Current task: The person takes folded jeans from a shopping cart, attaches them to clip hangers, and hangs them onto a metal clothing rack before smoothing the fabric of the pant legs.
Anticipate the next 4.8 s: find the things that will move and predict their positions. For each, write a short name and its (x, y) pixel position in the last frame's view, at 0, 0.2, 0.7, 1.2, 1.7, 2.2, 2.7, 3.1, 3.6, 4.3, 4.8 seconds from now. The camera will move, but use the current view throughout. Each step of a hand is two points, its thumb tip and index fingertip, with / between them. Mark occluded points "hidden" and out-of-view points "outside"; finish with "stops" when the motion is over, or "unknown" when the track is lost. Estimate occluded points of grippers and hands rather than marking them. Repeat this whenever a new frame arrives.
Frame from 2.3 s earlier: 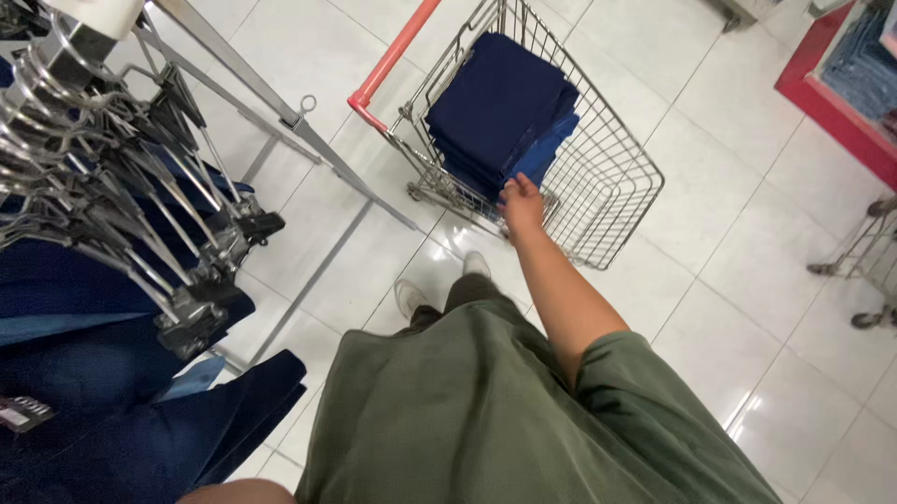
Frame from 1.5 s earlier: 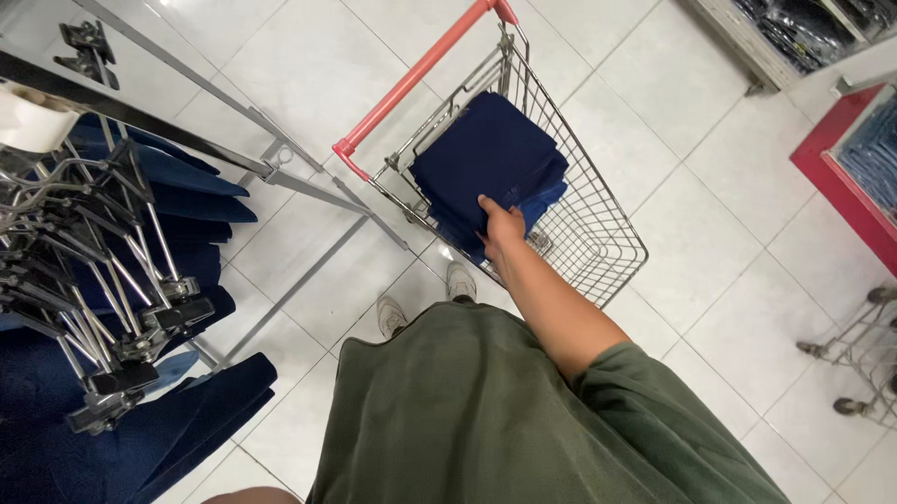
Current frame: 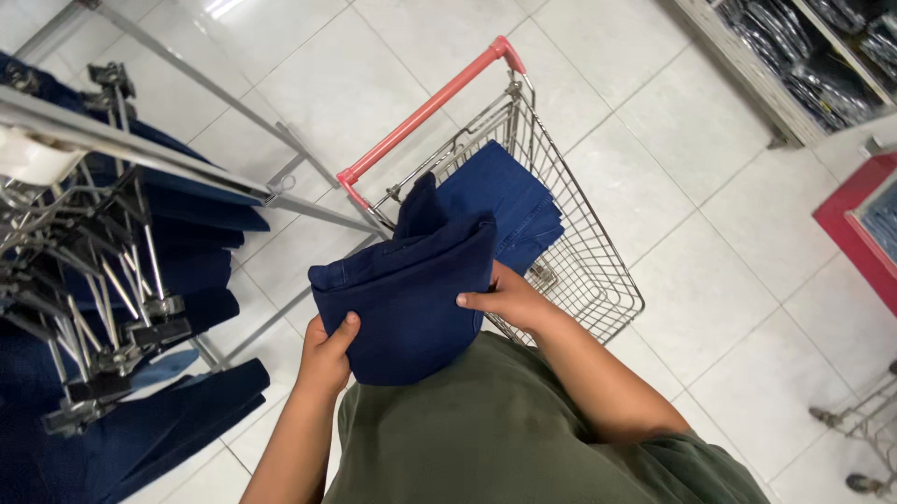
dark navy jeans: (406, 301) (398, 304) (369, 310) (269, 425) outside outside outside outside (217, 489) outside outside
left hand: (356, 307)/(362, 310) (342, 316)/(351, 320) (352, 377)/(316, 337) (232, 490)/(246, 457) outside outside outside outside outside outside outside
right hand: (458, 305)/(455, 263) (453, 302)/(447, 282) (377, 354)/(381, 340) outside outside/(255, 494) outside outside/(166, 503) (239, 467)/(231, 455) (273, 395)/(274, 375) (125, 390)/(131, 342) (89, 367)/(121, 332)

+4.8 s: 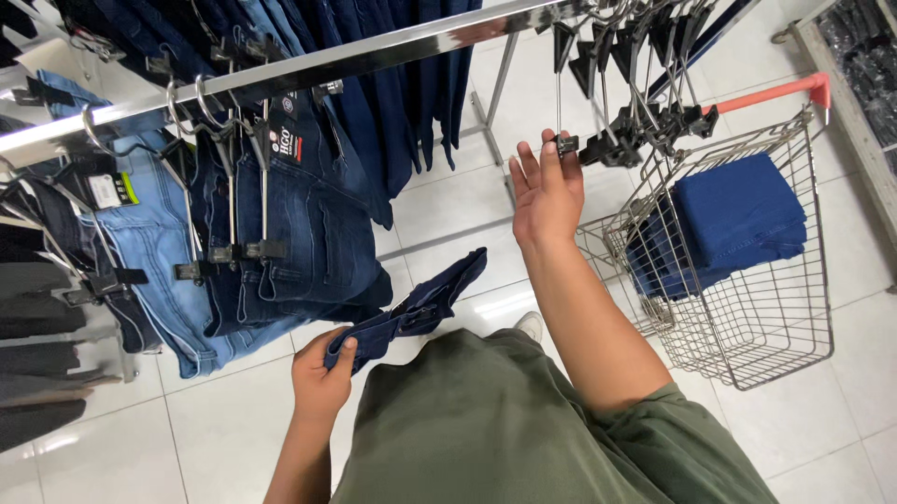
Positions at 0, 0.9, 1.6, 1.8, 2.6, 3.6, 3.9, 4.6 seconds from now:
dark navy jeans: (409, 314) (417, 309) (478, 274) (487, 278) (465, 300) (455, 293) (450, 300) (458, 316)
metal hanger with black clips: (561, 70) (484, 211) (522, 267) (555, 281) (525, 276) (493, 284) (498, 292) (503, 331)
left hand: (351, 336)/(351, 330) (352, 319)/(358, 342) (442, 317)/(436, 333) (482, 320)/(471, 318) (452, 342)/(446, 337) (447, 328)/(435, 317) (441, 362)/(418, 349) (375, 413)/(376, 389)
right hand: (550, 148)/(562, 138) (610, 224)/(591, 201) (600, 245)/(613, 215) (548, 319)/(530, 299) (476, 313)/(459, 290) (483, 301)/(468, 271) (553, 313)/(545, 317) (508, 232)/(493, 215)

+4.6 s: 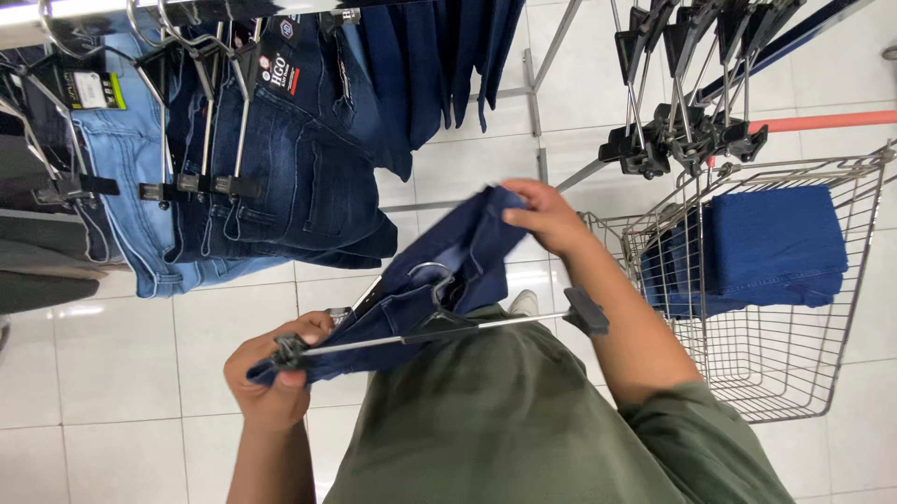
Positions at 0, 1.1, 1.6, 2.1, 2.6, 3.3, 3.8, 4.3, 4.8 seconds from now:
dark navy jeans: (421, 294) (473, 286) (462, 295) (451, 272) (440, 259) (502, 236) (501, 237) (492, 238) (495, 243)
metal hanger with black clips: (442, 328) (444, 278) (444, 285) (435, 291) (409, 274) (399, 252) (395, 252) (394, 271) (405, 271)
left hand: (296, 378)/(306, 353) (358, 311)/(352, 300) (360, 322)/(358, 309) (343, 311)/(346, 300) (455, 348)/(440, 333) (476, 256)/(472, 220) (481, 263)/(484, 228) (489, 272)/(490, 247) (495, 287)/(499, 253)
right hand: (503, 215)/(494, 193) (587, 259)/(578, 256) (571, 266)/(557, 271) (557, 276)/(548, 259) (501, 267)/(499, 249) (539, 253)/(530, 238) (523, 269)/(530, 264) (516, 271)/(517, 265) (519, 277)/(524, 272)

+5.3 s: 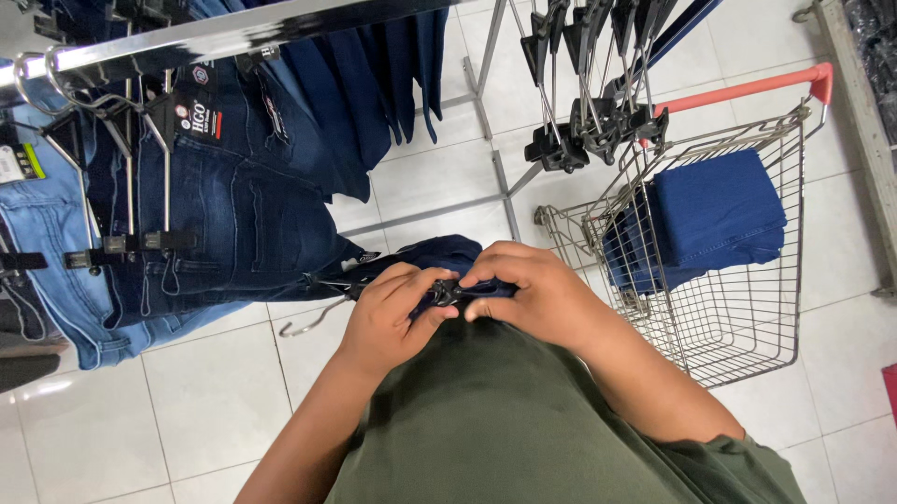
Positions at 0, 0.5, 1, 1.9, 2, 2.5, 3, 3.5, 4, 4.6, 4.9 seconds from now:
dark navy jeans: (432, 259) (437, 257) (407, 251) (366, 202) (350, 196) (264, 190) (301, 193) (271, 221) (296, 221) (306, 237) (308, 236)
metal hanger with black clips: (362, 290) (362, 288) (386, 246) (378, 93) (365, 89) (255, 122) (262, 123) (262, 123) hidden hidden hidden
left hand: (458, 303)/(450, 266) (462, 296)/(462, 263) (489, 300)/(486, 263) (337, 485)/(325, 502) (327, 488)/(329, 478) (321, 352)/(302, 323) (303, 278)/(289, 257) (305, 298)/(280, 272) (373, 257)/(370, 249) (350, 273)/(373, 252) (346, 280)/(366, 254)
right hand: (463, 312)/(461, 283) (482, 287)/(485, 282) (477, 307)/(493, 292) (401, 181)/(441, 217) (383, 186)/(418, 220) (238, 238)/(276, 221) (340, 230)/(318, 207) (358, 249)/(353, 220) (380, 264)/(373, 245) (396, 280)/(400, 251) (400, 269)/(402, 245)

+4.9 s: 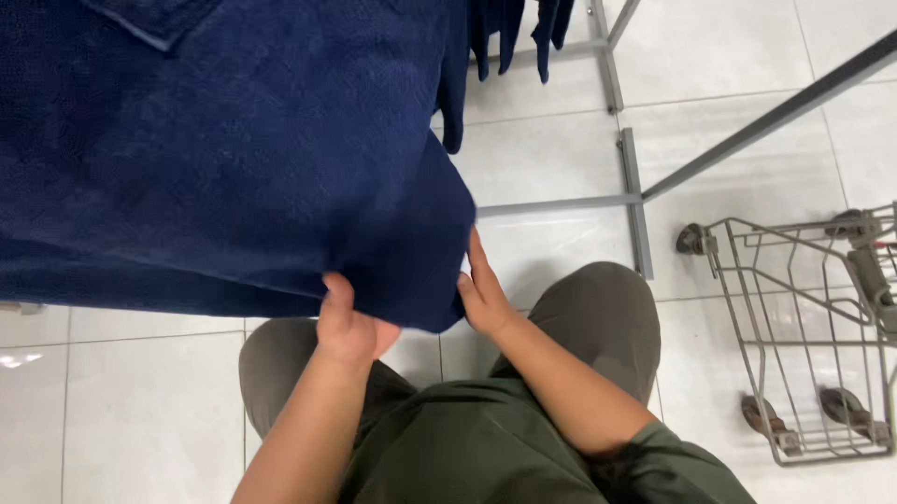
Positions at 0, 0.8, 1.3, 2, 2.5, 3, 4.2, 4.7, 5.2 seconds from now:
dark navy jeans: (266, 154) (267, 153) (258, 137) (479, 118) (552, 138) (548, 133) (316, 136) (364, 129) (358, 128)
left hand: (332, 270)/(390, 220) (373, 269)/(410, 239) (411, 280)/(410, 263) (489, 311)/(478, 262) (489, 331)/(475, 307) (488, 341)/(404, 301) (481, 227)/(474, 201) (435, 230)/(467, 203) (480, 265)/(487, 262)
right hand: (458, 272)/(469, 224) (451, 289)/(441, 244) (460, 275)/(461, 240) (529, 232)/(493, 221) (562, 221)/(522, 196) (478, 310)/(468, 296) (469, 262)/(467, 205) (493, 272)/(503, 225) (512, 242)/(536, 203)

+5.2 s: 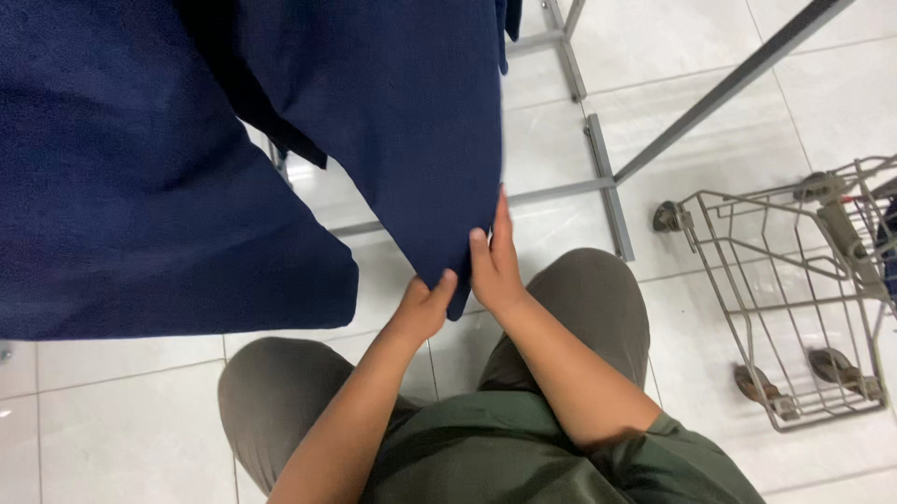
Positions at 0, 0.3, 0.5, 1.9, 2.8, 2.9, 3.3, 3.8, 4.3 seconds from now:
dark navy jeans: (308, 133) (321, 139) (286, 161) (310, 179) (314, 187) (310, 188) (244, 189) (357, 138) (494, 118)
left hand: (452, 262)/(460, 258) (407, 249)/(434, 232) (379, 242)/(418, 221) (475, 288)/(461, 249) (390, 254)/(430, 235) (397, 256)/(434, 239) (390, 320)/(313, 328) (430, 275)/(421, 246) (427, 283)/(424, 260)
right hand: (481, 234)/(499, 192) (458, 257)/(456, 211) (455, 290)/(468, 236) (571, 186)/(506, 175) (459, 281)/(457, 239) (435, 306)/(419, 267) (466, 255)/(458, 229) (404, 264)/(399, 216) (511, 177)/(462, 161)

